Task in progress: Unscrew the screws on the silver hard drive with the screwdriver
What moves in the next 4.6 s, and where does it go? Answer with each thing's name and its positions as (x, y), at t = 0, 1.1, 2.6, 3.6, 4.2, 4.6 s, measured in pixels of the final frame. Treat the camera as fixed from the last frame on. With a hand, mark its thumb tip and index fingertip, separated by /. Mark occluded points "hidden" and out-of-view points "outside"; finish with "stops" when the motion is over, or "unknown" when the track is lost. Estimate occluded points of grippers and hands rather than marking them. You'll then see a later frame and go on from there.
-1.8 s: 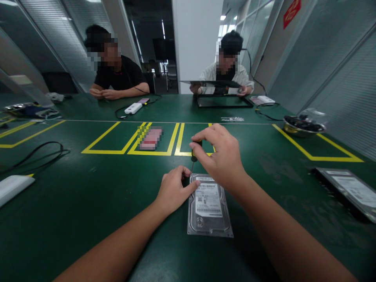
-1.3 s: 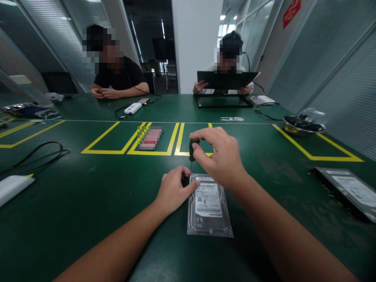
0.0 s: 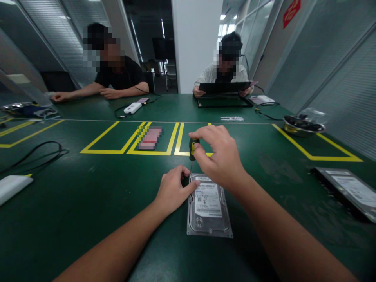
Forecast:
right hand: (199, 145)/(190, 140) (195, 142)/(187, 139) (193, 143)/(191, 142) (192, 145)/(191, 143) stops

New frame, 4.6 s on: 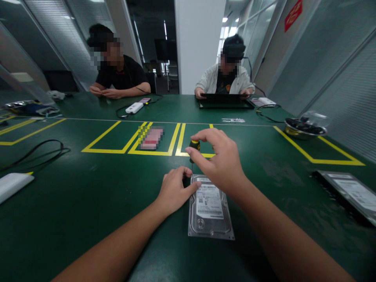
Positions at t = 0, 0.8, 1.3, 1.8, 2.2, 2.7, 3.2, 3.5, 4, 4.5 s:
right hand: (193, 147)/(192, 142) (196, 145)/(193, 141) (198, 144)/(191, 141) (198, 143)/(194, 139) (197, 143)/(192, 139) (196, 144)/(195, 142) (195, 144)/(194, 141) (192, 146)/(199, 146) (198, 143)/(193, 142) (192, 146)/(195, 143)

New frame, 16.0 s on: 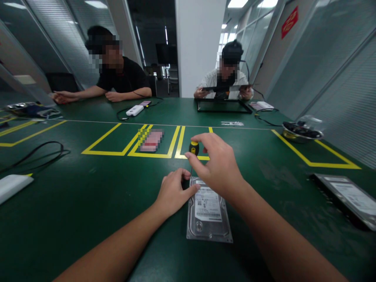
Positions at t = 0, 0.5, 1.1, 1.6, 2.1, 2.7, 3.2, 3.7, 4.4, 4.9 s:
black and yellow screwdriver: (194, 154) (200, 145) (245, 161) (251, 179) (240, 180) (241, 181) (239, 185) (237, 181) stops
right hand: (191, 153)/(192, 143) (202, 144)/(203, 123) (251, 171)/(242, 149) (262, 198)/(248, 189) (247, 197)/(237, 191) (249, 200)/(241, 194) (253, 200)/(244, 190) (312, 177)/(309, 176) (307, 178)/(310, 180) unknown

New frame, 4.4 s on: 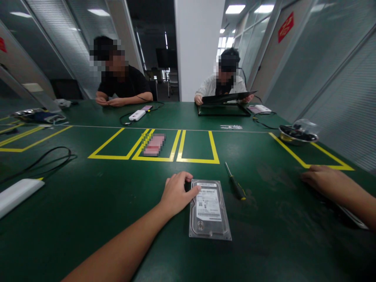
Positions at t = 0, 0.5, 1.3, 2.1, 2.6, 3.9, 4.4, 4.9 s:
silver hard drive: (209, 209) (209, 209) (209, 209) (209, 209) (209, 209) (201, 208) stops
left hand: (198, 187)/(192, 180) (197, 186)/(192, 179) (207, 200)/(214, 196) (209, 208)/(215, 207) (201, 194)/(205, 196) (203, 179)/(205, 182) (212, 176)/(211, 181) (213, 177)/(211, 183)

